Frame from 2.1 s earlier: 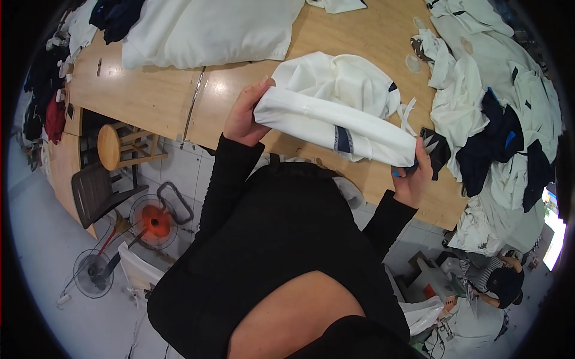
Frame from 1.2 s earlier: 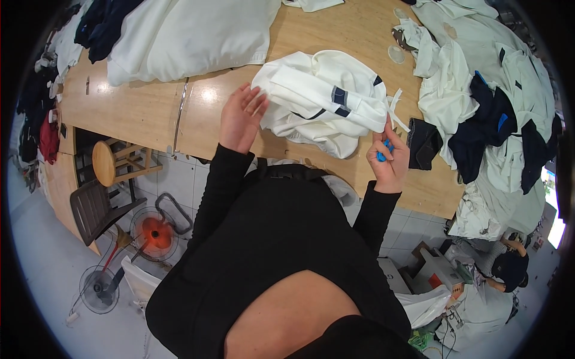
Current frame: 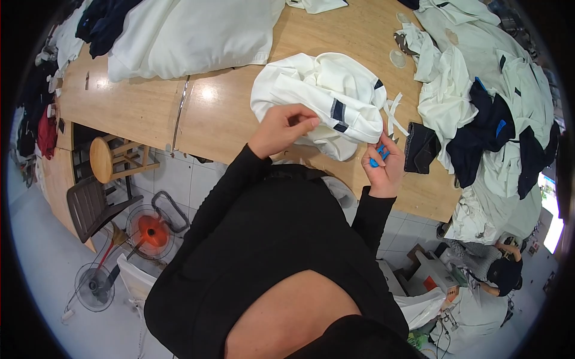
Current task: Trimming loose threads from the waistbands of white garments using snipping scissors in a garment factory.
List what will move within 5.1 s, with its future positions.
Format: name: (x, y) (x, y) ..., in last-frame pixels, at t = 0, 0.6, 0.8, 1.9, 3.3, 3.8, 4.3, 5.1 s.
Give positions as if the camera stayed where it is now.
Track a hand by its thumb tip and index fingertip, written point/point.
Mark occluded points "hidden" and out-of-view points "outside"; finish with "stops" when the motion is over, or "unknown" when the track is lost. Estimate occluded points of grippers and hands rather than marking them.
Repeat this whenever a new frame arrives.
blue thread snips: (378, 156) (374, 155) (376, 154) (372, 151) (372, 151) (371, 148) (370, 123) (368, 128)
left hand: (315, 120)/(315, 123) (357, 234)/(360, 245) (388, 248)/(365, 250) (389, 248)/(367, 240) (375, 248)/(362, 242) (383, 244)/(363, 236) (372, 216)/(345, 215) (243, 60)/(219, 40)
right hand: (384, 135)/(382, 120) (378, 134)/(376, 120) (378, 133)/(375, 118) (376, 130)/(376, 117) (376, 130)/(375, 118) (374, 127)/(374, 116) (361, 118)/(360, 112) (361, 121)/(360, 114)

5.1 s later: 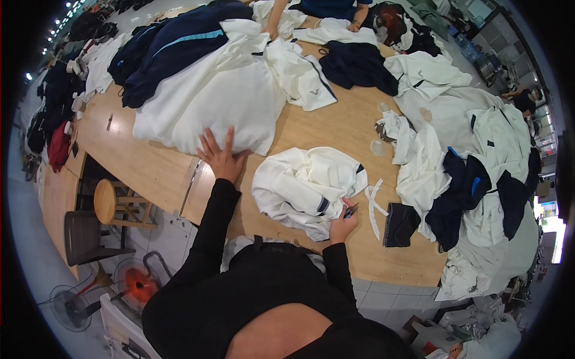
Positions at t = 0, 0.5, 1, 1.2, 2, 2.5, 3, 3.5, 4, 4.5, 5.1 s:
bunch of white garments: (216, 99) (202, 102) (214, 89) (217, 82) (180, 81) (185, 79) stops
left hand: (247, 149)/(230, 129) (124, 63)/(127, 72) (243, 127)/(242, 100) (231, 114)/(231, 101) (145, 91)/(137, 100) (149, 96)/(141, 105) (147, 103)/(140, 109) stops

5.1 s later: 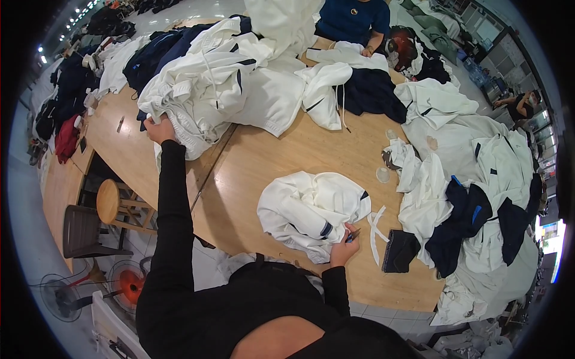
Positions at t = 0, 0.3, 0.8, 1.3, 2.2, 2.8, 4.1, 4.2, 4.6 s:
bunch of white garments: (198, 88) (200, 89) (222, 117) stops
left hand: (161, 112)/(155, 119) (169, 113)/(160, 116) (243, 156)/(241, 151) (246, 173)/(242, 158) stops

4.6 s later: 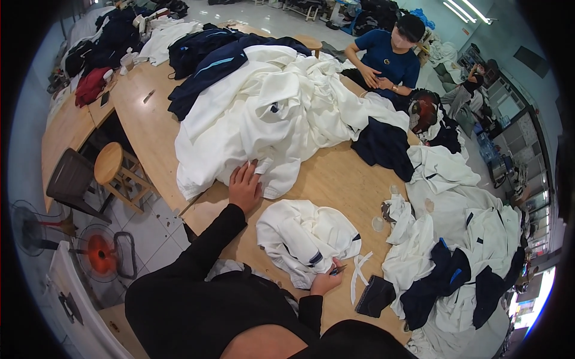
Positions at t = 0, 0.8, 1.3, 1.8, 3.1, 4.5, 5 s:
left hand: (259, 184)/(260, 170) (260, 184)/(260, 171) (260, 184)/(260, 172) (260, 183)/(260, 171) (258, 185)/(258, 173) (266, 196)/(260, 175) (240, 33)/(250, 28)

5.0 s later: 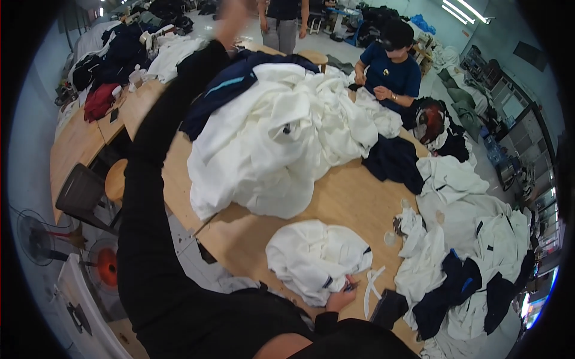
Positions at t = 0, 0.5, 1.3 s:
white garment with navy waistband patch: (317, 258) (329, 265) (326, 265)
blue thread snips: (349, 286) (359, 295) (368, 290)
left hand: (265, 52)/(274, 47) (164, 88)/(153, 61) (304, 245)/(306, 237)
right hand: (347, 279)/(346, 277) (347, 284)/(347, 281) (364, 283)/(365, 279)

